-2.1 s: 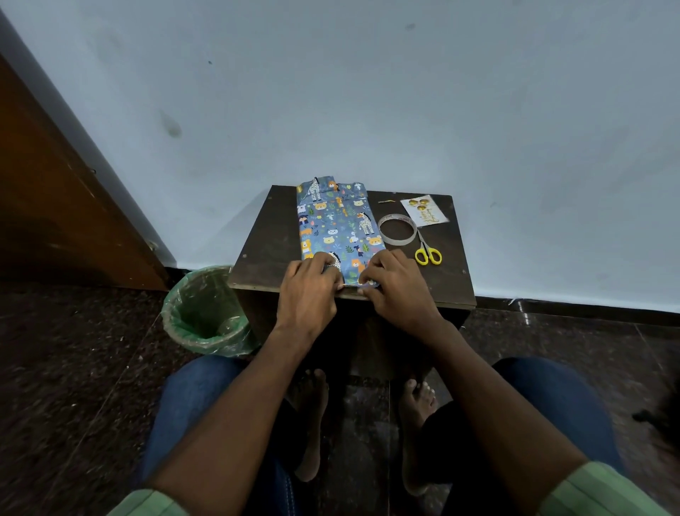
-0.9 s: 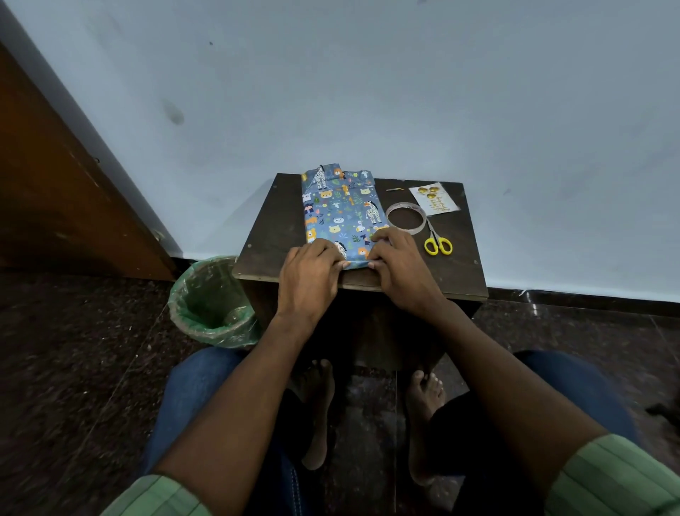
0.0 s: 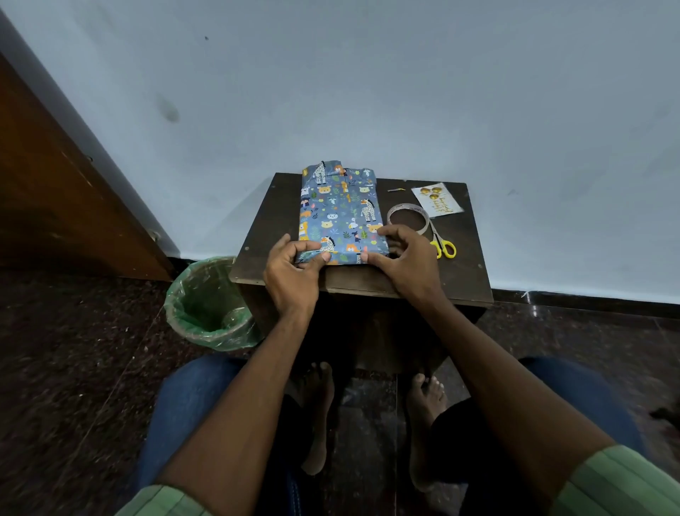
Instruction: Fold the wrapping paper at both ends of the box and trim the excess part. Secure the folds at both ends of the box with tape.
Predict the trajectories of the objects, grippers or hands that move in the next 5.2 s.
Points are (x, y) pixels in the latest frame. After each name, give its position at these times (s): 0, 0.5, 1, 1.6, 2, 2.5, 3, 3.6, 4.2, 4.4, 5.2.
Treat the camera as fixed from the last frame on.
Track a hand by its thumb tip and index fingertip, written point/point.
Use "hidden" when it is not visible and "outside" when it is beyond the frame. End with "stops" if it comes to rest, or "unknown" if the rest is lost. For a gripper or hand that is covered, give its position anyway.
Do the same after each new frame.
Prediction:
box wrapped in blue animal-print paper: (341, 214) (345, 209) (346, 208) (345, 217) (351, 200) (348, 206) (349, 209) (353, 209) (354, 211) (358, 210) (354, 220)
left hand: (327, 256)/(318, 247) (329, 243)/(323, 232) (326, 237)/(321, 229) (325, 258)/(321, 251) (329, 268)/(310, 227) (337, 257)/(306, 232) (338, 267)/(305, 235) (341, 231)/(306, 197) (325, 204)/(298, 167) (315, 196)/(300, 167) (305, 211)/(295, 188)
right hand: (361, 257)/(380, 235) (378, 240)/(384, 230) (382, 232)/(386, 228) (376, 262)/(386, 232) (375, 269)/(382, 221) (356, 272)/(380, 225) (356, 268)/(383, 225) (369, 233)/(388, 203) (372, 188)/(405, 147) (381, 185)/(422, 148) (377, 211)/(402, 191)

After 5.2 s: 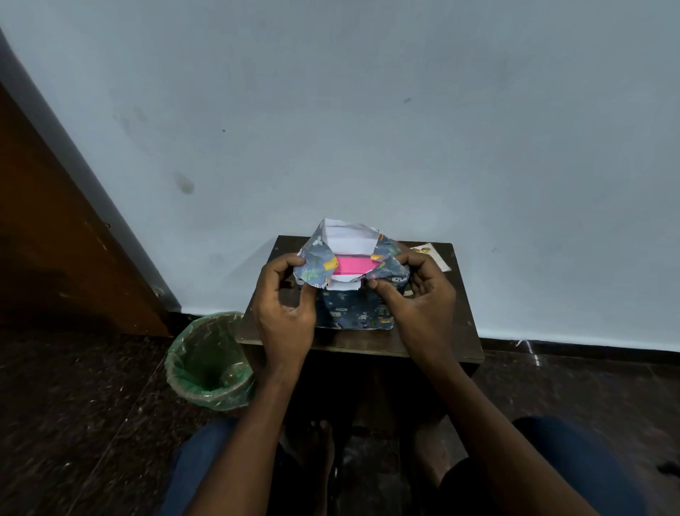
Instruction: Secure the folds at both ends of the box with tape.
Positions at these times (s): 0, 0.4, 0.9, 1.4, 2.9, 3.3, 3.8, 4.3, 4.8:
box wrapped in blue animal-print paper: (353, 289) (353, 289) (353, 289) (352, 291) (354, 290) (355, 290) (357, 293) (342, 291) (338, 289)
left hand: (309, 280)/(301, 262) (313, 274)/(310, 263) (318, 268)/(315, 259) (331, 257)/(325, 238) (345, 268)/(346, 254) (338, 262)/(343, 265) (339, 261)/(333, 261) (342, 260)/(325, 251) (313, 254)/(311, 246)
right hand: (373, 281)/(394, 264) (385, 279)/(383, 261) (381, 271)/(384, 265) (375, 256)/(372, 245) (374, 254)/(372, 249) (373, 269)/(370, 262) (376, 267)/(374, 263) (365, 282)/(360, 272) (360, 292)/(348, 258)

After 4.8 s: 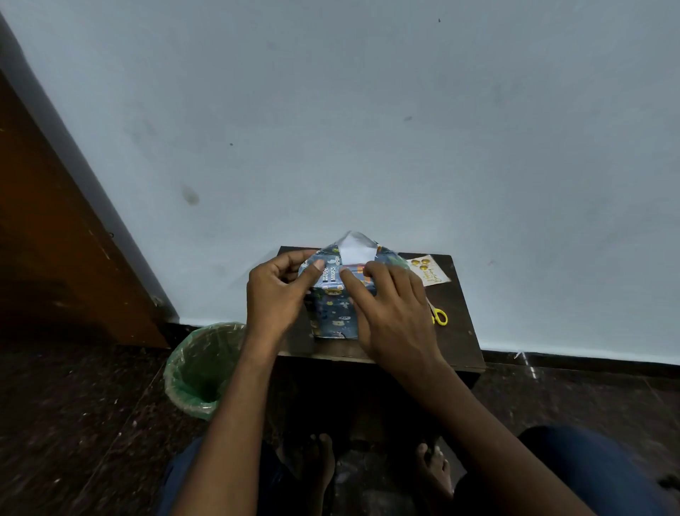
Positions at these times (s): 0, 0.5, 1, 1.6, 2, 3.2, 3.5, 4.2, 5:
box wrapped in blue animal-print paper: (344, 297) (349, 297) (358, 296) stops
left hand: (319, 263)/(317, 255) (318, 268)/(337, 251) (329, 262)/(339, 249) (332, 266)/(339, 259) (333, 261)/(336, 251) (327, 262)/(337, 257) (315, 269)/(336, 256) (329, 265)/(340, 261) (344, 269)/(358, 266)
right hand: (365, 300)/(355, 266) (372, 278)/(369, 271) (395, 263)/(386, 248) (384, 264)/(388, 253) (384, 266)/(378, 252) (376, 258)/(374, 261) (387, 267)/(376, 259) (384, 276)/(376, 264) (399, 261)/(378, 264)

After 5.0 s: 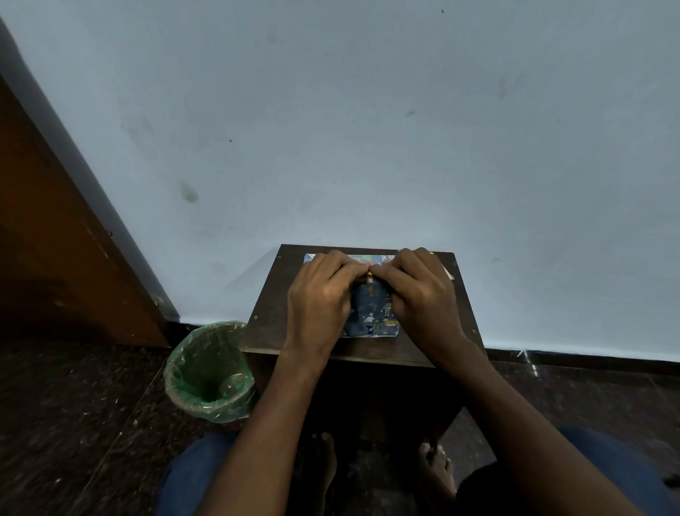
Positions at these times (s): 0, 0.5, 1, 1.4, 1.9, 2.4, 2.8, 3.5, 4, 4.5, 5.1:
roll of clear tape: hidden hidden (412, 288) (412, 288) (414, 282) (422, 254) (445, 206) (399, 269) (400, 280) (412, 285) (404, 291)
left hand: (346, 267)/(360, 264) (356, 260)/(376, 233) (395, 235)/(396, 217) (391, 242)/(394, 236) (389, 243)/(395, 242) (382, 241)/(390, 231) (385, 224)/(393, 221) (397, 249)/(404, 244) (395, 259)/(403, 253) (389, 255)/(401, 254) (394, 248)/(397, 249)
right hand: (402, 259)/(380, 262) (402, 265)/(382, 259) (411, 268)/(394, 266) (444, 294)/(433, 286) (416, 297)/(414, 288) (427, 273)/(423, 273) (429, 238)/(429, 235) (416, 249)/(403, 267) (395, 271)/(393, 286) (411, 281)/(409, 288) (396, 274)/(392, 284)

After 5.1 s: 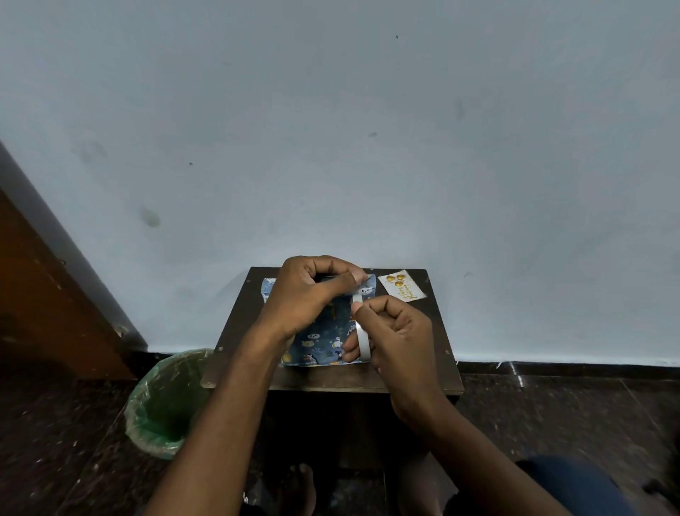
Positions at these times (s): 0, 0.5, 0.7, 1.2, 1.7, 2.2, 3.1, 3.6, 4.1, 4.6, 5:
yellow-handled scissors: (406, 332) (406, 332) (406, 332) (406, 332) (405, 325) (401, 326) (411, 290) (418, 309) (395, 306) (392, 302) (391, 298)
left hand: (355, 275)/(359, 276) (362, 299)/(362, 269) (362, 294)/(362, 267) (369, 295)/(370, 274) (367, 294)/(369, 274) (366, 294)/(368, 273) (365, 292)/(367, 272) (363, 299)/(365, 271) (362, 305)/(366, 274) (362, 304)/(367, 271) (361, 304)/(364, 261)
right hand: (358, 304)/(354, 315) (366, 306)/(364, 305) (362, 303)/(363, 307) (406, 301)/(403, 306) (406, 329)/(412, 321) (400, 333)/(406, 324) (419, 303)/(405, 288) (431, 321)/(410, 302) (404, 317)/(385, 299) (401, 307)/(384, 293) (399, 307)/(382, 289)

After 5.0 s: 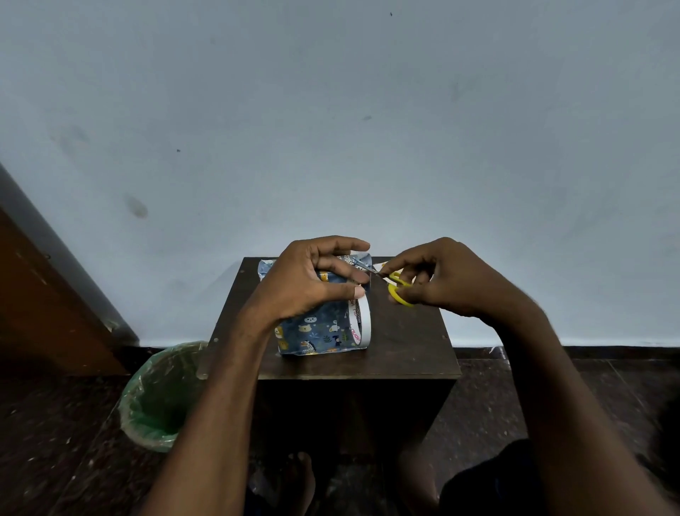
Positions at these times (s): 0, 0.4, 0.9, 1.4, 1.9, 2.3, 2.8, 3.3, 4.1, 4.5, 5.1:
roll of clear tape: (360, 319) (350, 318) (354, 316) (352, 304) (346, 299) (358, 292) (391, 304) (399, 328) (408, 328) (414, 328) (414, 328)
yellow-handled scissors: (392, 282) (407, 311) (391, 316) (395, 326) (395, 326) (395, 326) (395, 326) (395, 326) hidden hidden hidden
left hand: (360, 290)/(362, 247) (360, 278)/(361, 248) (360, 279)/(360, 242) (354, 274)/(357, 249) (356, 262)/(352, 229) (360, 262)/(346, 225) (349, 268)/(338, 219) (350, 269)/(347, 226) (324, 286)/(308, 221) (318, 281)/(299, 232) (319, 288)/(318, 260)
right hand: (398, 292)/(381, 274) (414, 324)/(413, 319) (398, 317)/(398, 306) (354, 295)/(353, 282) (365, 273)/(362, 273) (382, 264)/(381, 276) (395, 281)/(397, 279) (401, 307)/(400, 299) (352, 279)/(347, 258) (342, 278)/(337, 277) (340, 274)/(335, 271)

